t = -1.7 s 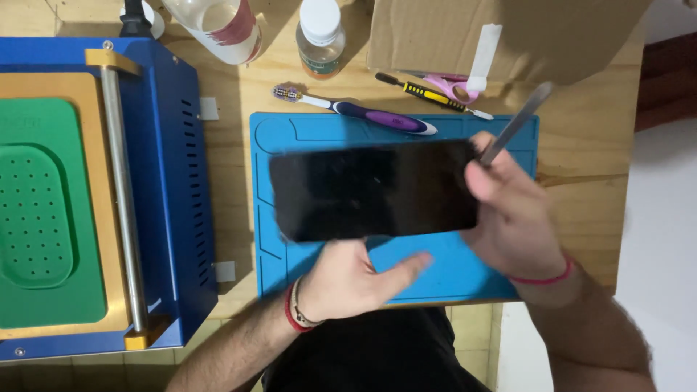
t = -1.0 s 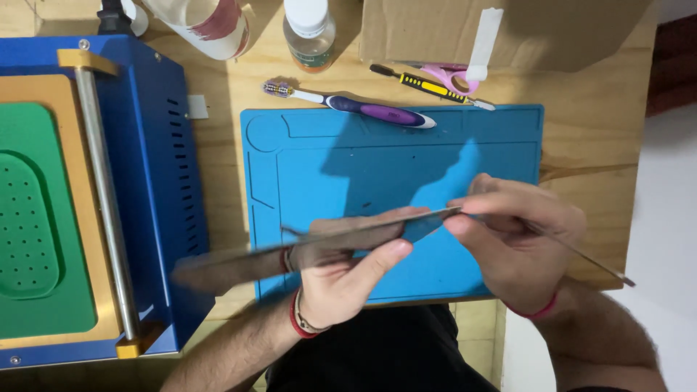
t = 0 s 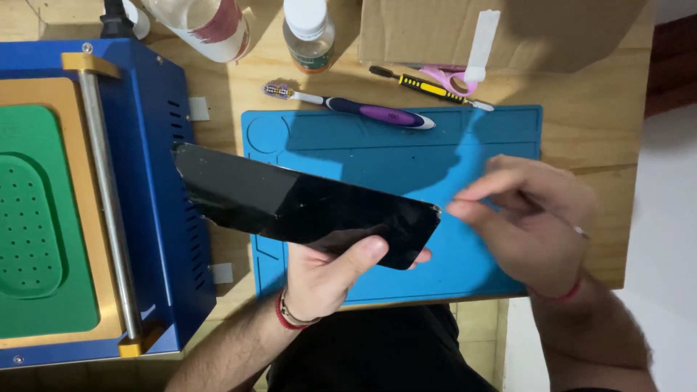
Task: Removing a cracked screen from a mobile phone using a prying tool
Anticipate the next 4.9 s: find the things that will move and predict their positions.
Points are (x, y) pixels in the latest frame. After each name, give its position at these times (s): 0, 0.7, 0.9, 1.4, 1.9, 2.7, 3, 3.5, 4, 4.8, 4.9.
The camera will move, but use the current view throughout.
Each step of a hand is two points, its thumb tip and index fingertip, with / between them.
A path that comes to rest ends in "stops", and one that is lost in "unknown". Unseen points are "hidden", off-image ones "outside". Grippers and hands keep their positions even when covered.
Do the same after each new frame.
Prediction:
cracked black phone screen: (310, 209) (320, 205) (323, 209) (320, 202) (311, 179) (323, 132) (325, 134) (327, 135) (316, 138) stops
thin metal scalpel prying tool: (544, 209) (575, 169) (582, 175) (571, 274) (532, 320) (476, 307) (482, 307) (481, 307) (475, 307) (470, 306) (467, 306)
left hand: (381, 244)/(410, 224) (396, 246)/(415, 239) (402, 248)/(420, 252) (391, 251)/(409, 236) (376, 250)/(374, 244) (366, 201)/(319, 146) (366, 205)/(319, 156) stops
right hand: (450, 198)/(465, 206) (615, 153)/(499, 182) (622, 156)/(505, 213) (507, 270)/(518, 242) (466, 295)/(471, 274) (432, 267)/(438, 262) (438, 267)/(443, 265) (435, 269)/(442, 266) (436, 264)/(431, 241) (430, 264)/(434, 262) (427, 263)/(429, 261)

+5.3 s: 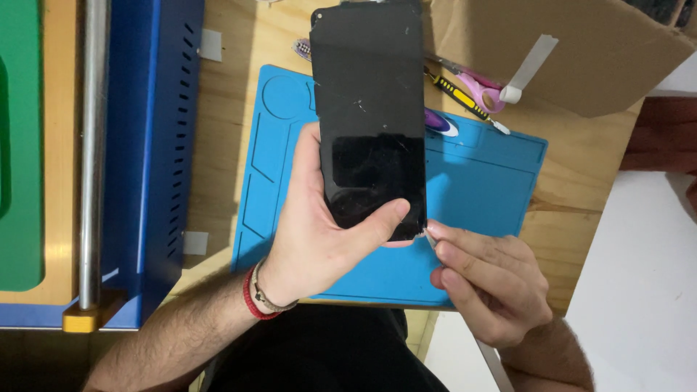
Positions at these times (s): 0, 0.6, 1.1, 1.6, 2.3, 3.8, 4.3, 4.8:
cracked black phone screen: (370, 123) (385, 136) (370, 126) (371, 125) (364, 121) (363, 126) (367, 127) (386, 130)
thin metal scalpel prying tool: (470, 319) (471, 308) (475, 325) (469, 321) (592, 259) (469, 219) (473, 235) (482, 228)
left hand: (407, 206)/(360, 147) (414, 212)/(372, 152) (405, 208)/(357, 147) (406, 207)/(358, 148) (401, 210)/(351, 148) (406, 230)/(342, 162) (413, 241)/(353, 174) (417, 231)/(370, 160)
right hand: (444, 270)/(445, 249) (452, 240)/(450, 246) (453, 286)/(454, 271) (445, 276)/(451, 281) (532, 222)/(536, 220) (430, 219)/(441, 231) (440, 217)/(434, 219) (440, 239)/(435, 243)

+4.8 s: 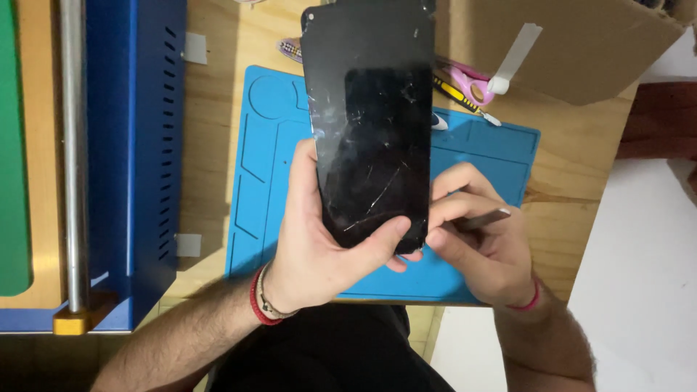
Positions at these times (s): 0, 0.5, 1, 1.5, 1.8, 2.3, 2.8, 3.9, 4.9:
cracked black phone screen: (371, 126) (363, 124) (372, 125) (382, 129) (374, 130) (372, 127) (361, 118) (355, 117) (351, 115)
thin metal scalpel prying tool: (474, 221) (492, 203) (478, 215) (467, 210) (452, 211) (464, 206) (472, 211) (506, 185) (513, 198)
left hand: (407, 226)/(357, 157) (402, 221)/(353, 156) (406, 222)/(357, 167) (410, 224)/(363, 173) (405, 226)/(360, 158) (406, 226)/(356, 158) (402, 218)/(347, 166) (398, 210)/(345, 155) (398, 205)/(348, 156)
right hand: (432, 233)/(428, 238) (436, 216)/(436, 217) (426, 231)/(429, 234) (427, 232)/(426, 231) (424, 231)/(431, 243) (418, 249)/(432, 232) (425, 217)/(422, 228) (453, 203)/(461, 195) (440, 215)/(448, 212)

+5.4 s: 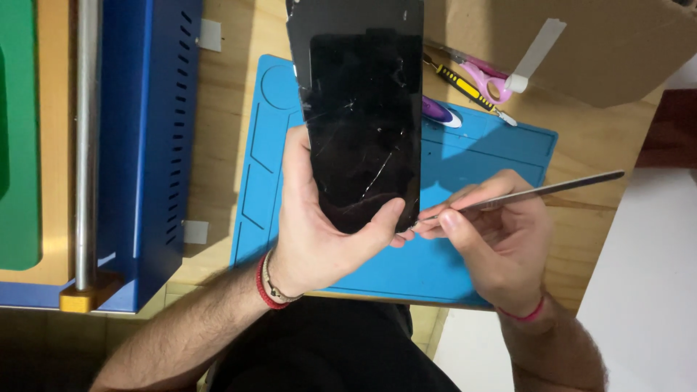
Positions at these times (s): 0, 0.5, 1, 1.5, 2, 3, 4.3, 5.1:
cracked black phone screen: (360, 109) (370, 112) (336, 104) (321, 99) (332, 98) (360, 102) (455, 199) (368, 125)
thin metal scalpel prying tool: (518, 197) (509, 194) (536, 170) (441, 184) (518, 210) (484, 234) (618, 211) (592, 193)
left hand: (402, 199)/(353, 147) (402, 203)/(359, 155) (388, 197)/(318, 123) (378, 189)/(312, 119) (387, 188)/(327, 137) (385, 190)/(349, 150) (277, 202)/(411, 159) (405, 211)/(375, 124)
right hand: (443, 213)/(455, 210) (442, 218)/(454, 214) (468, 169)/(477, 165) (424, 149)/(424, 153) (477, 188)/(487, 171) (425, 225)/(422, 214) (576, 150)/(556, 157) (590, 172)/(567, 123)

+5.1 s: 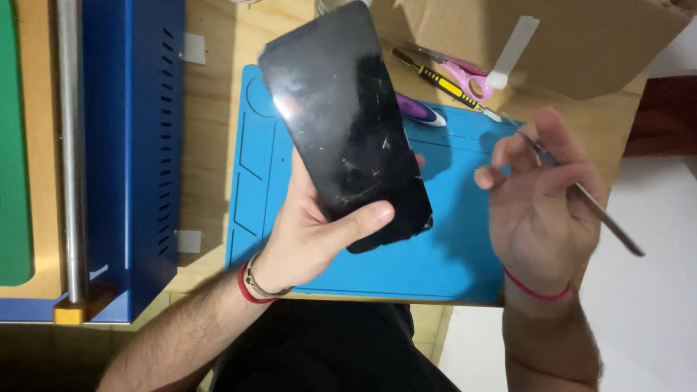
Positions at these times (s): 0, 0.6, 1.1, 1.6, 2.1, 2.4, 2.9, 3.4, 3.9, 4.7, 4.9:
cracked black phone screen: (347, 128) (352, 145) (354, 146) (355, 143) (352, 144) (351, 144) (354, 144) (352, 145) (369, 153) (374, 158) (375, 157)
thin metal scalpel prying tool: (573, 185) (543, 193) (521, 205) (523, 207) (521, 207) (519, 207) (517, 205) (515, 204) (527, 218) (532, 300) (533, 301)
left hand: (388, 211)/(354, 128) (392, 214)/(351, 148) (391, 216)/(352, 153) (390, 216)/(355, 151) (392, 216)/(344, 151) (393, 214)/(344, 151) (395, 215)/(345, 144) (394, 216)/(342, 148) (394, 216)/(355, 120) (397, 228)/(359, 128) (398, 228)/(358, 128)
right hand: (569, 165)/(545, 117) (508, 192)/(508, 180) (459, 207)/(482, 201) (464, 207)/(485, 201) (467, 206)/(483, 200) (465, 206)/(484, 202) (468, 209)/(483, 203) (461, 207)/(479, 202) (473, 225)/(479, 213) (463, 268)/(487, 261) (465, 265)/(484, 261)

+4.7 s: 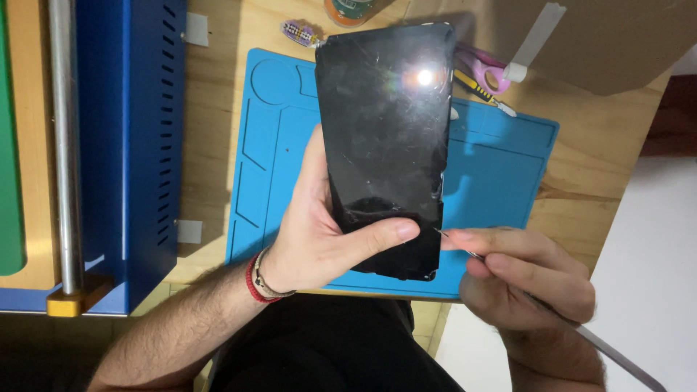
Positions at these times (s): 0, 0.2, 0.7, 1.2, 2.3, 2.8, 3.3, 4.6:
cracked black phone screen: (386, 152) (387, 151) (387, 152) (398, 164) (404, 182) (405, 179) (405, 176) (400, 164)
thin metal scalpel prying tool: (547, 306) (548, 307) (547, 307) (526, 320) (504, 329) (501, 334) (503, 332) (532, 323)
left hand: (408, 226)/(371, 120) (409, 227)/(370, 120) (409, 227)/(366, 118) (412, 232)/(386, 131) (402, 247)/(396, 129) (405, 241)/(393, 122) (404, 242)/(391, 119) (406, 233)/(375, 113)
right hand: (474, 269)/(500, 263) (476, 267)/(496, 263) (476, 266)/(490, 261) (469, 278)/(479, 277) (457, 305)/(472, 302) (455, 295)/(463, 300) (455, 288)/(456, 297) (476, 284)/(484, 275)

